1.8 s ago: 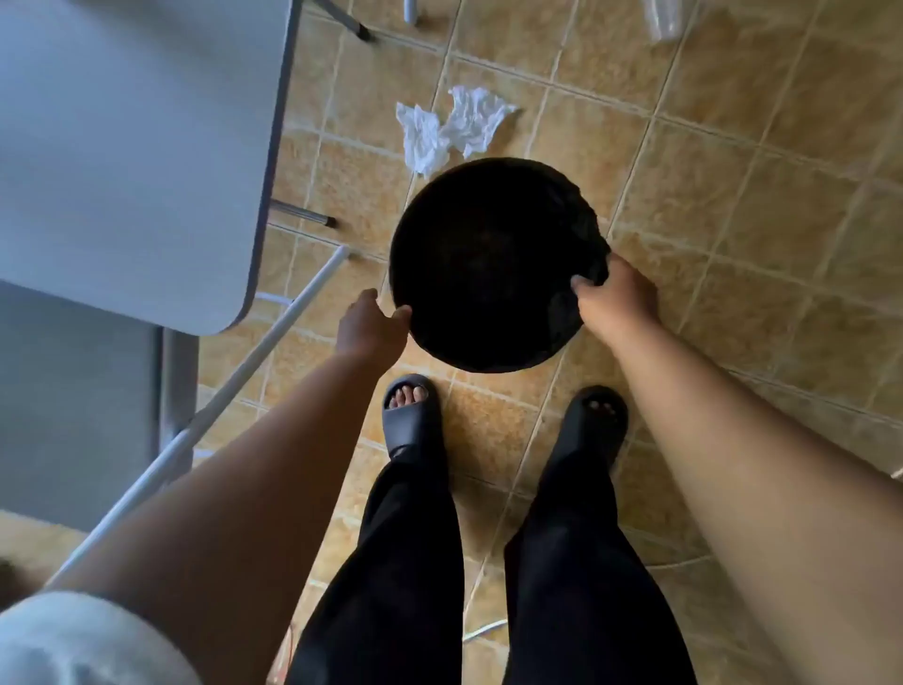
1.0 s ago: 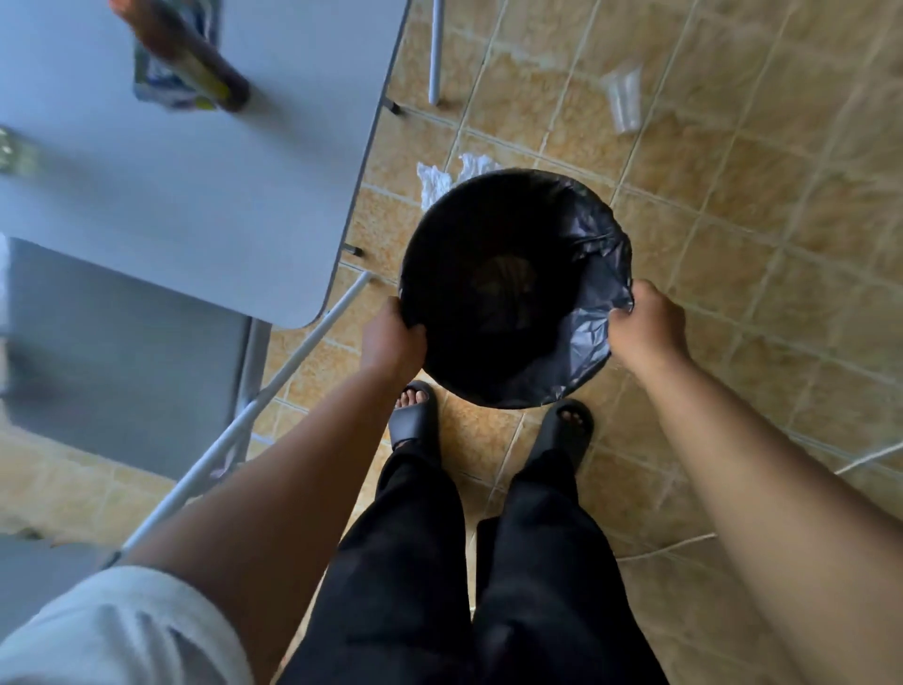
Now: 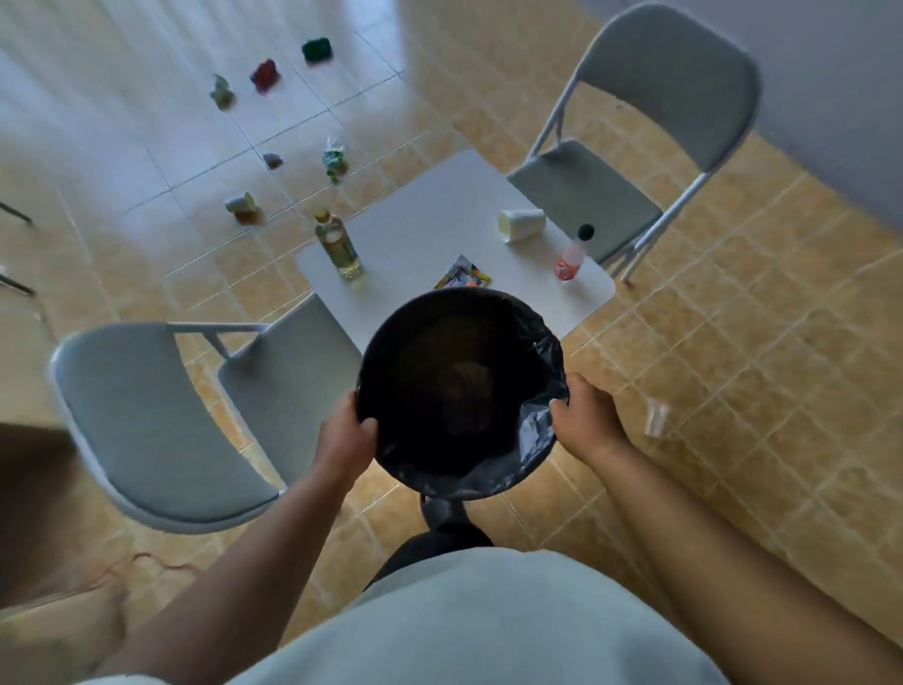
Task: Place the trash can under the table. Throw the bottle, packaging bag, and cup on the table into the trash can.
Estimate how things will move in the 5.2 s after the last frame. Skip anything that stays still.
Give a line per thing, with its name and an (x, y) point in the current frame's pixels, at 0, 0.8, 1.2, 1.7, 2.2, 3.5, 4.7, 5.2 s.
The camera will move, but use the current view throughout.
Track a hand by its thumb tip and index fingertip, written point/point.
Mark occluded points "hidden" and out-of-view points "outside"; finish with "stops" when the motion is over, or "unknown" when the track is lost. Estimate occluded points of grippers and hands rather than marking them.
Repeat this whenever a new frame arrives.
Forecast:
trash can with black liner: (460, 393) (410, 359) (416, 357) (417, 348) (418, 345) (420, 347) (422, 339) (421, 338)
small brown bottle with orange cap: (471, 302) (471, 302) (471, 302) (474, 298) (444, 229) (433, 363) stops
green-label bottle with yellow cap: (337, 244) (337, 244) (337, 244) (337, 244) (337, 244) (337, 244) (380, 220) (407, 371)
left hand: (369, 426)/(373, 396) (371, 435)/(360, 421) (387, 425)/(356, 422) (397, 394)/(340, 391) (398, 394)/(341, 392) (386, 372)/(333, 360) (380, 362)/(332, 359) (383, 360)/(332, 360)
right hand: (563, 400)/(559, 399) (478, 306)/(467, 305) (468, 257)/(474, 280) (478, 289)/(474, 288) (458, 188)/(449, 178) (373, 256)/(365, 251) (392, 182)/(395, 170) (379, 342)/(386, 358)

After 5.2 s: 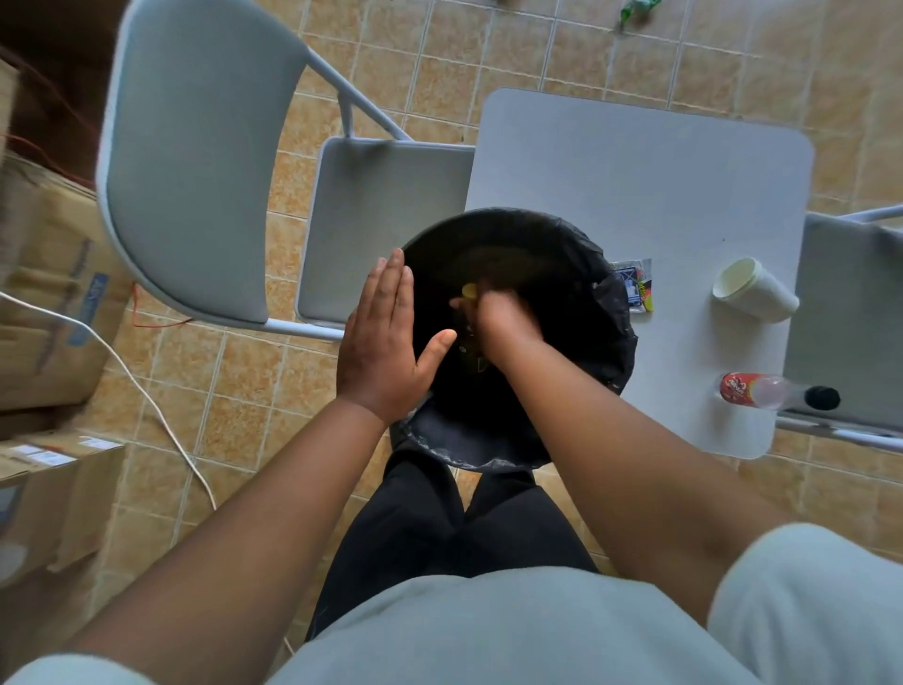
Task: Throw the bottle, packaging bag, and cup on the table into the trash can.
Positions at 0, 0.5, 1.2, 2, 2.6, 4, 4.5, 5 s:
trash can with black liner: (508, 339) (506, 338) (512, 332) (530, 329) (579, 335) (652, 340) stops
green-label bottle with yellow cap: (473, 328) (536, 321) stops
flat printed snack packet: (632, 287) (632, 287) (619, 272) (619, 230) (642, 356) stops
red-label bottle with black cap: (772, 391) (772, 391) (772, 391) (772, 391) (772, 391) (634, 358) (644, 348) (644, 348)
left hand: (446, 325)/(400, 267) (455, 323)/(405, 261) (457, 311)/(414, 250) (482, 314)/(436, 252) (530, 322)/(485, 261) (599, 316)/(561, 252) stops
right hand: (469, 287)/(462, 306) (497, 288)/(505, 264) (614, 312)/(616, 270) (654, 272)/(660, 236) (681, 322)/(686, 296) (642, 320)/(653, 322) (862, 259)/(850, 253) (751, 321)/(772, 284)

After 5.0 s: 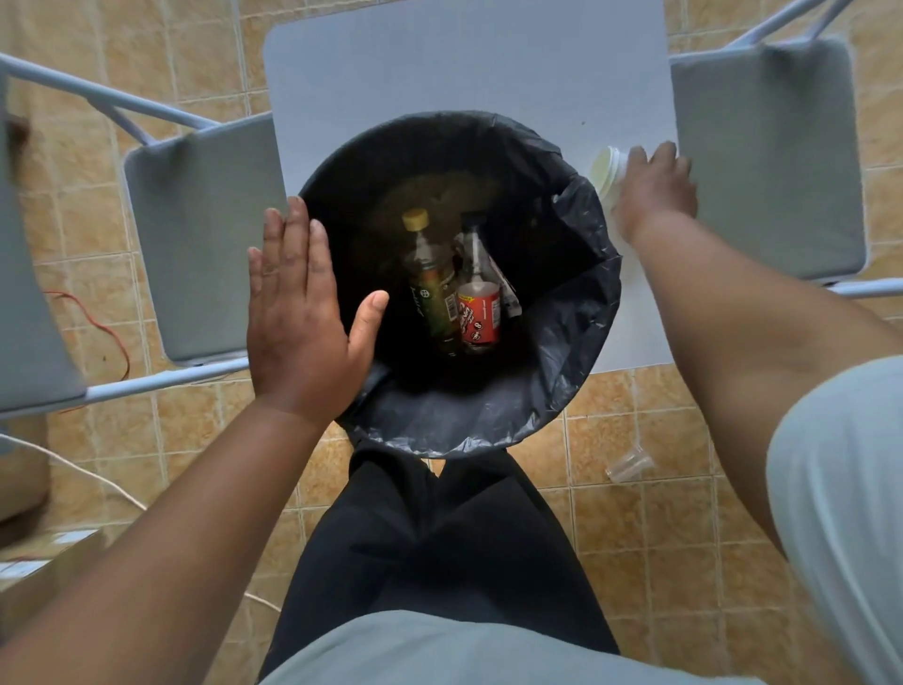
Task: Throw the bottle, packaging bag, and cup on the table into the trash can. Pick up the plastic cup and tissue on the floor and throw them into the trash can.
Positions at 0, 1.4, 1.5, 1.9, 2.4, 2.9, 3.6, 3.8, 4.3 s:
trash can with black liner: (456, 284) (454, 286) (454, 286) (442, 286) (469, 363) (521, 632) (559, 567) (577, 570) (575, 570)
white paper cup: (615, 175) (545, 525) stops
left hand: (373, 284)/(307, 219) (368, 284)/(306, 218) (371, 287)/(308, 219) (297, 287)/(287, 207) (315, 317)/(346, 219) (436, 557)/(502, 521) (546, 507)/(586, 511) (574, 510)/(612, 518) (574, 521)/(612, 520)
right hand: (631, 210)/(643, 160) (439, 312)/(465, 277) (500, 286)/(515, 259) (603, 305)/(645, 244) (591, 470)/(643, 414) outside (564, 626)/(595, 626) (584, 625)/(614, 626) (585, 624)/(615, 628)

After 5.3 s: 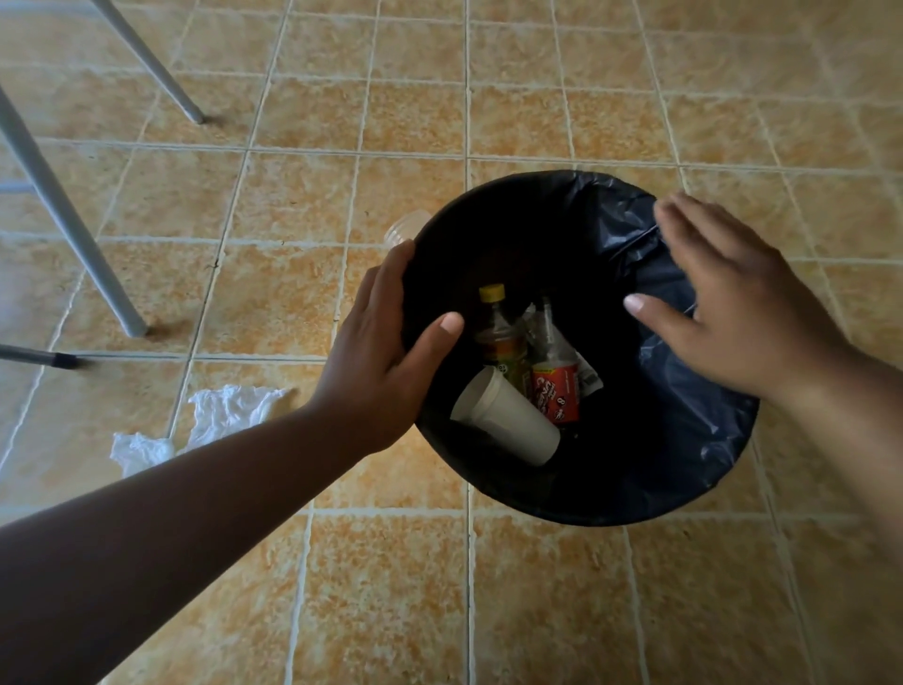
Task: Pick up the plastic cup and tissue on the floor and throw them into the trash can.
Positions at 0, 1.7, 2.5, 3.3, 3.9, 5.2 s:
trash can with black liner: (578, 346) (600, 382) (554, 352) (563, 342) (471, 322) (429, 309)
clear plastic cup: (406, 230) (393, 232) (474, 142) (344, 338) stops
left hand: (453, 310)/(416, 241) (422, 251)/(406, 266) (482, 175)/(441, 154) (441, 327)/(426, 225) (287, 328)/(297, 249) (216, 317)/(230, 263)
right hand: (636, 296)/(663, 198) (527, 249)/(554, 162) (587, 245)/(564, 161) (694, 279)/(707, 212) (634, 307)/(619, 223) (487, 288)/(510, 216)

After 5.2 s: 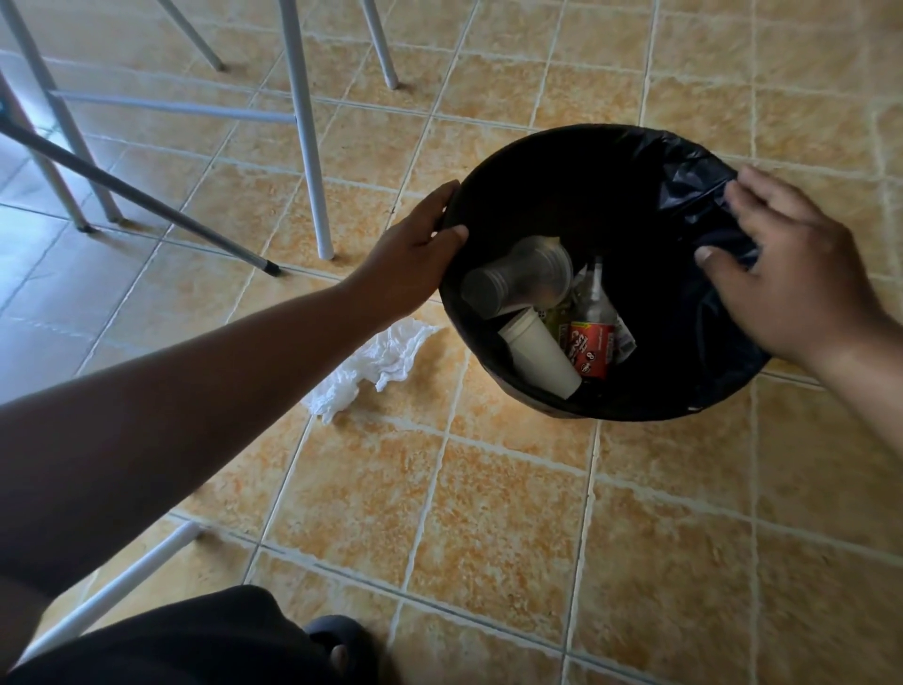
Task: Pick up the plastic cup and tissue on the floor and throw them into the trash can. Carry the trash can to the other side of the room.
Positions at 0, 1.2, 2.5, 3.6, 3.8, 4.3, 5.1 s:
trash can with black liner: (607, 271) (579, 276) (579, 276) (591, 276) (586, 276) (588, 280) outside
crumpled white tissue: (333, 388) (328, 387) (587, 289) (559, 324) stops
crumpled white tissue: (394, 352) (382, 363) (661, 295) (612, 340) stops
left hand: (461, 231)/(467, 192) (322, 409)/(325, 394) (586, 302)/(597, 272) (480, 240)/(469, 170) (447, 250)/(469, 170) (452, 264)/(474, 206) unknown
right hand: (701, 248)/(741, 183) (388, 380)/(388, 374) (731, 310)/(704, 295) (752, 271)/(786, 192) (751, 279)/(783, 197) (751, 285)/(733, 234) unknown

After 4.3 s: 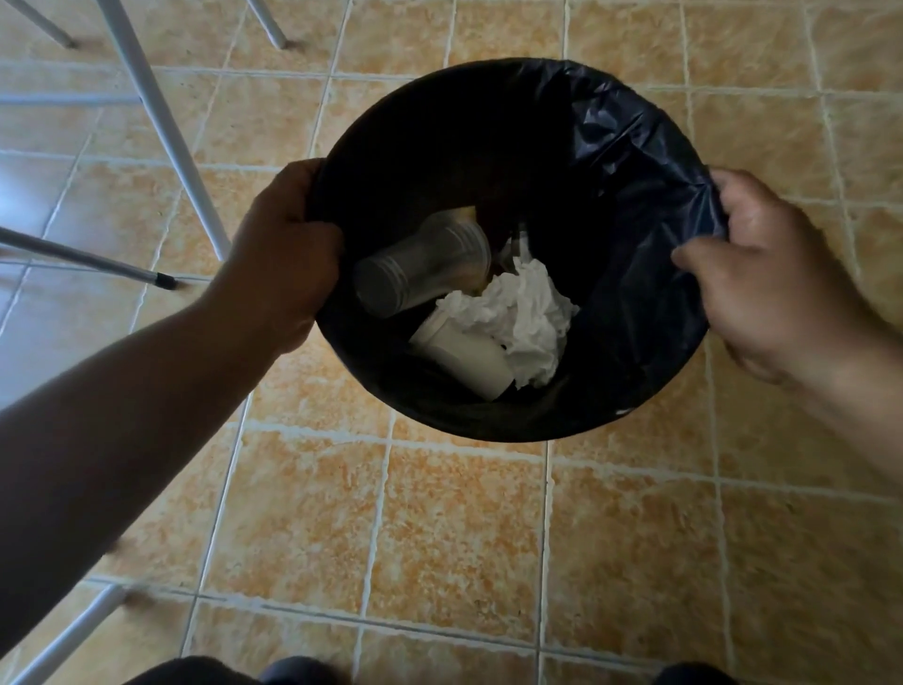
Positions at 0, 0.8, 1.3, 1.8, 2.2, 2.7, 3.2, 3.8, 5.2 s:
trash can with black liner: (514, 250) outside hidden hidden hidden hidden hidden hidden hidden

